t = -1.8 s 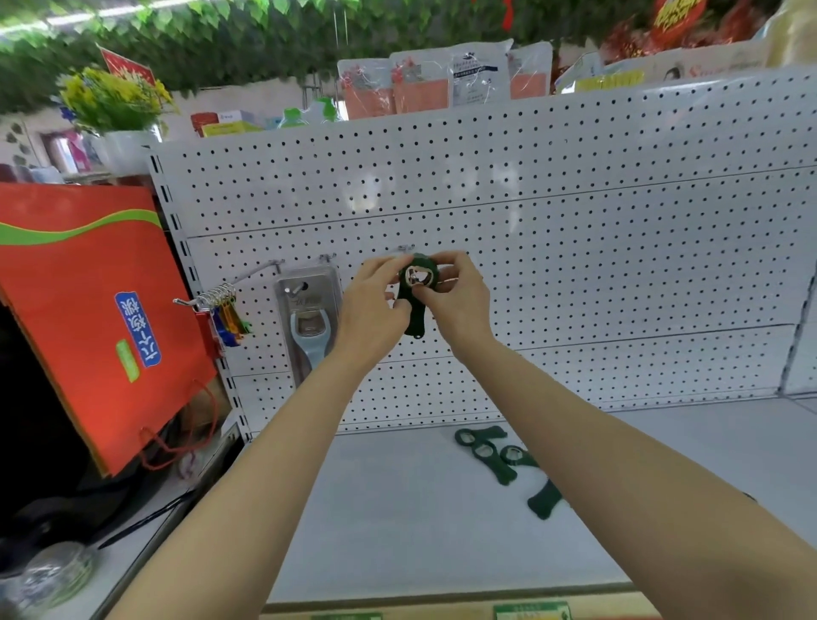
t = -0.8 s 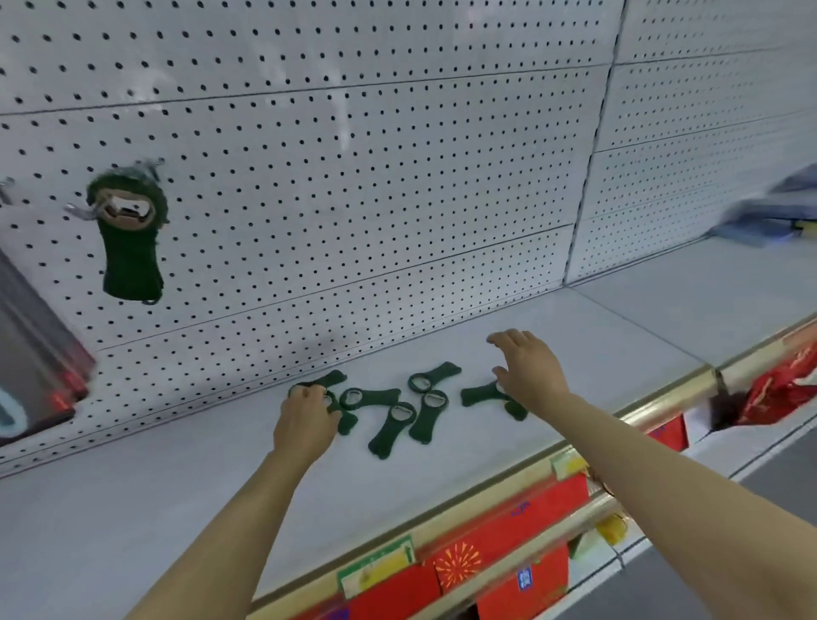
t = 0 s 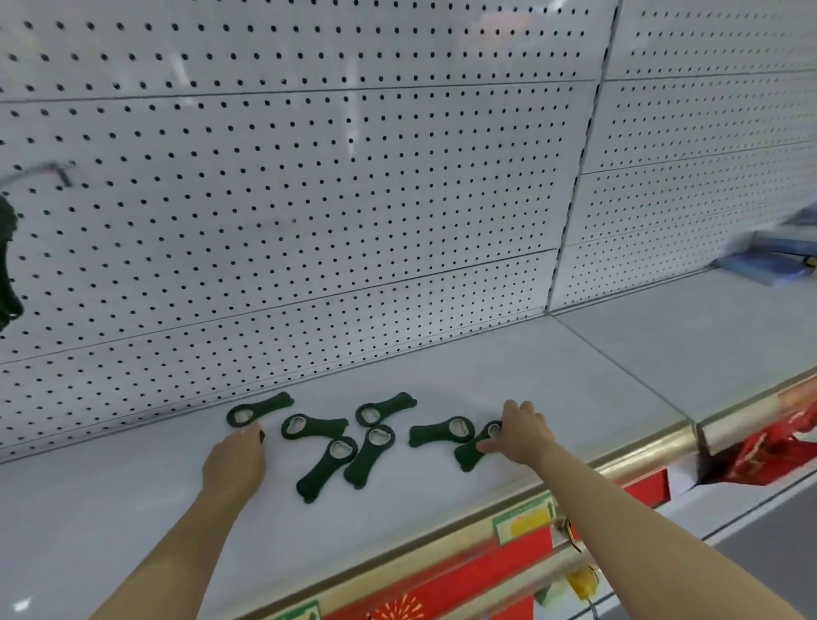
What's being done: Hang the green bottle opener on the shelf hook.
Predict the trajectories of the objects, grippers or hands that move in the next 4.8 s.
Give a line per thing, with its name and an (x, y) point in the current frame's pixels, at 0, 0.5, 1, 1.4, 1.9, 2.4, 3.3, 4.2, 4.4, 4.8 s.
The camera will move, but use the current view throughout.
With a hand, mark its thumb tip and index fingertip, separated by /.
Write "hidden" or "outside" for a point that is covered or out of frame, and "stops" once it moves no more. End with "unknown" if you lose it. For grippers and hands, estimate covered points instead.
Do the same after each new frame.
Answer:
green bottle opener: (259, 437) (261, 444) (188, 403) outside outside outside hidden hidden hidden hidden
green bottle opener: (477, 446) (479, 454) (416, 385) (246, 361) (56, 360) outside outside outside stops
left hand: (250, 442)/(254, 444) (265, 440)/(267, 418) (200, 371)/(174, 332) outside outside outside outside (201, 496)/(202, 460) (309, 467)/(310, 439) (375, 429)/(370, 413)
right hand: (478, 441)/(505, 416) (473, 443)/(505, 437) (424, 404)/(430, 372) (266, 342)/(254, 303) (76, 332)/(36, 272) outside outside (364, 372)/(363, 357) (423, 414)/(416, 401) (459, 441)/(468, 417)

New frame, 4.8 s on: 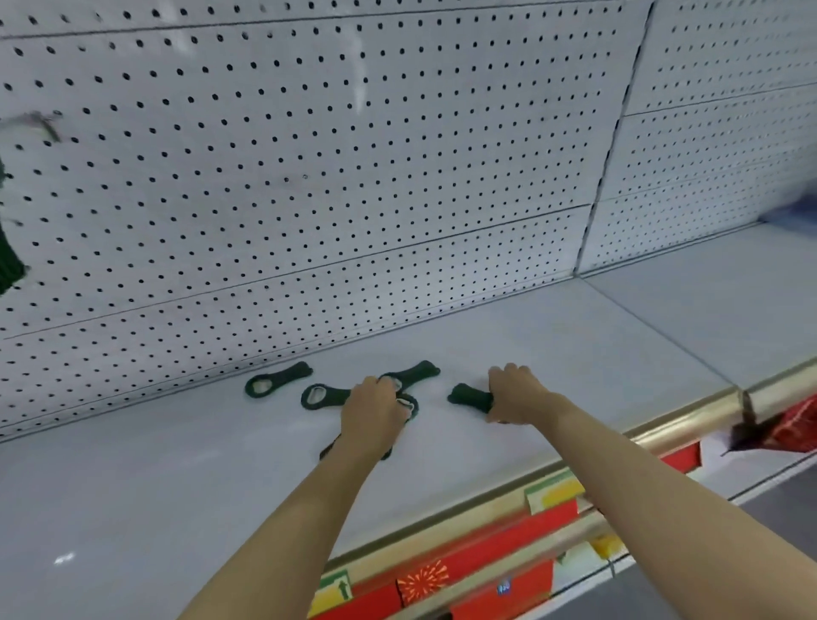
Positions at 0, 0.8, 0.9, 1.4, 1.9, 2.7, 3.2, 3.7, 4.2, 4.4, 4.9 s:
green bottle opener: (401, 417) (365, 376) (324, 365) outside outside outside hidden hidden hidden hidden hidden
green bottle opener: (475, 399) (453, 376) (432, 365) (213, 352) (47, 367) outside outside outside stops
green bottle opener: (332, 447) (332, 447) (332, 447) (332, 447) (332, 447) (332, 447) (332, 447) (332, 447) (332, 447) (332, 447) (356, 446)
left hand: (400, 399)/(393, 383) (365, 361)/(360, 329) (318, 352)/(310, 312) outside outside outside outside outside (269, 434)/(261, 409) (355, 427)/(338, 420) (357, 439)/(345, 422)
right hand: (488, 411)/(496, 386) (467, 361)/(468, 348) (443, 349)/(438, 334) (227, 302)/(234, 279) (41, 291)/(38, 259) outside outside (24, 182)/(50, 168) (368, 349)/(372, 329) (409, 366)/(408, 353) (422, 383)/(413, 355)

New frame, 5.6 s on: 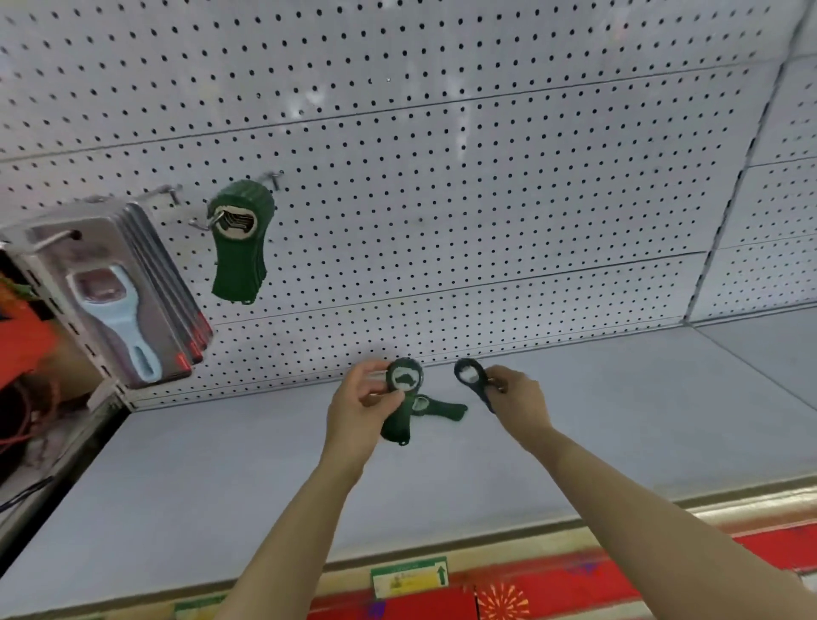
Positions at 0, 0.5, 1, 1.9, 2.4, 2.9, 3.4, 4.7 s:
green bottle opener: (401, 400) (289, 332) (207, 260) (181, 268) hidden hidden hidden hidden
green bottle opener: (477, 382) (426, 321) (318, 284) (220, 263) (250, 258) (232, 255) stops
green bottle opener: (386, 385) (386, 385) (386, 385) (386, 385) (386, 385) (386, 385) (386, 385) (368, 412)
left hand: (402, 390)/(393, 366) (288, 327)/(256, 288) (205, 238)/(162, 191) (164, 279)/(166, 182) (216, 255)/(213, 191) (226, 322)/(182, 277) (360, 421)/(346, 392) (355, 411)/(359, 404)
right hand: (493, 391)/(480, 388) (441, 323)/(426, 310) (336, 290)/(316, 273) (231, 268)/(215, 248) (258, 264)/(242, 252) (369, 282)/(366, 266) (446, 376)/(444, 360) (449, 420)/(448, 408)

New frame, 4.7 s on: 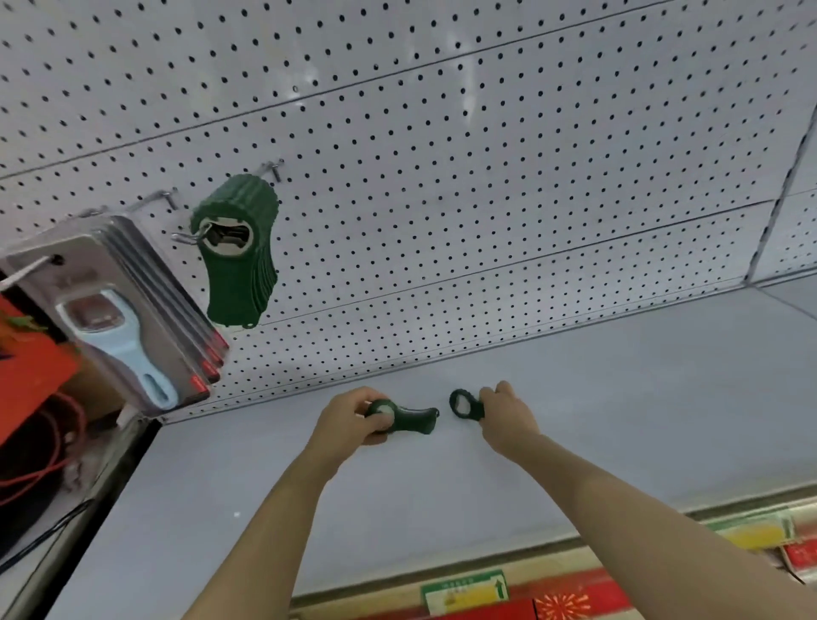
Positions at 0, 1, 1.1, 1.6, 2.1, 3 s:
green bottle opener: (402, 417) (207, 286) (223, 276) (235, 275) (176, 288) hidden
green bottle opener: (472, 408) (319, 342) (305, 340) (250, 312) (192, 291) (180, 278)
left hand: (388, 416)/(391, 408) (166, 236)/(146, 182) (188, 232)/(176, 183) (211, 258)/(199, 197) (131, 264)/(149, 181) (221, 283)/(193, 193)
right hand: (488, 415)/(486, 402) (345, 352)/(338, 326) (335, 349)/(328, 324) (277, 323)/(273, 294) (213, 300)/(220, 272) (270, 292)/(291, 272)

